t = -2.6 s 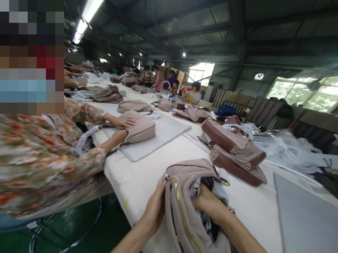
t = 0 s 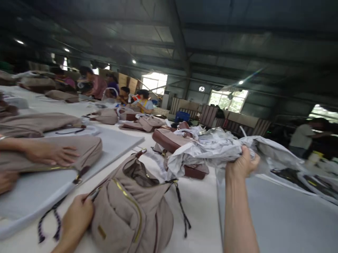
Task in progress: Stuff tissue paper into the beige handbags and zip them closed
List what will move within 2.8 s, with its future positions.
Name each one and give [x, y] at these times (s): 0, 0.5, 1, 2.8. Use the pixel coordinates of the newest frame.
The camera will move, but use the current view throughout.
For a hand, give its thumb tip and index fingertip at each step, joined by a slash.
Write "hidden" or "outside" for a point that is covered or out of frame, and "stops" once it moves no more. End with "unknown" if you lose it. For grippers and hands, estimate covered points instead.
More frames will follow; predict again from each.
beige handbag with gold zipper: [131, 209] [128, 222] [122, 246] [121, 195]
crumpled white tissue paper: [227, 151] [235, 166] [240, 176] [236, 211]
right hand: [241, 148]/[248, 152] [246, 154]/[254, 156] [217, 163]/[223, 147] [240, 211]/[231, 197]

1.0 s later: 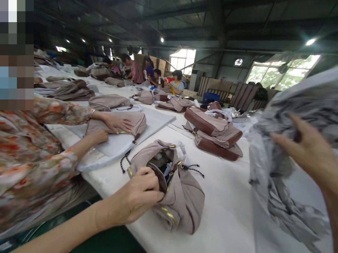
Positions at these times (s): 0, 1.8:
beige handbag with gold zipper: [168, 188] [164, 156]
crumpled white tissue paper: [293, 162] [279, 193]
left hand: [155, 197]/[161, 203] [204, 178]/[203, 172]
right hand: [260, 144]/[272, 127] [287, 195]/[273, 180]

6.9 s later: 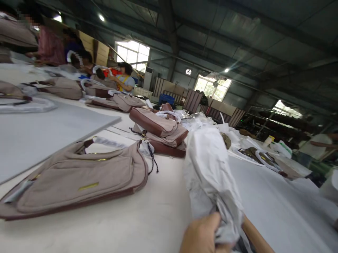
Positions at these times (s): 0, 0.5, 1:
crumpled white tissue paper: [212, 183] [185, 186] [185, 194]

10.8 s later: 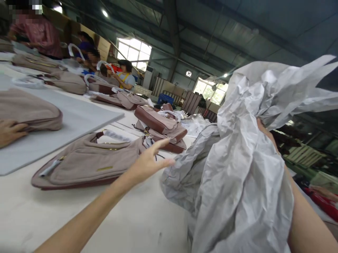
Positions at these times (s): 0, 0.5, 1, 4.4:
beige handbag with gold zipper: [92, 163] [92, 163] [92, 163] [146, 205]
crumpled white tissue paper: [246, 165] [196, 148] [138, 223] [209, 187]
right hand: [251, 118]/[245, 120] [187, 148]/[185, 142] [157, 216]/[145, 206] [216, 202]/[216, 196]

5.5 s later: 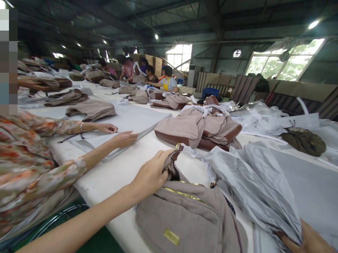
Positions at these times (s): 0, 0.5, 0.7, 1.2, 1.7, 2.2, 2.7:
beige handbag with gold zipper: [189, 214] [190, 216] [194, 215] [188, 231] [182, 236] [190, 221] [164, 242]
crumpled white tissue paper: [261, 193] [251, 185] [245, 180] [231, 168] [221, 179] [210, 148] [189, 149]
left hand: [163, 172]/[175, 153] [167, 163]/[169, 162] [171, 157]/[172, 152] [169, 169]/[167, 161] [182, 167]/[180, 160] [146, 191]/[164, 168] [147, 227]/[139, 214]

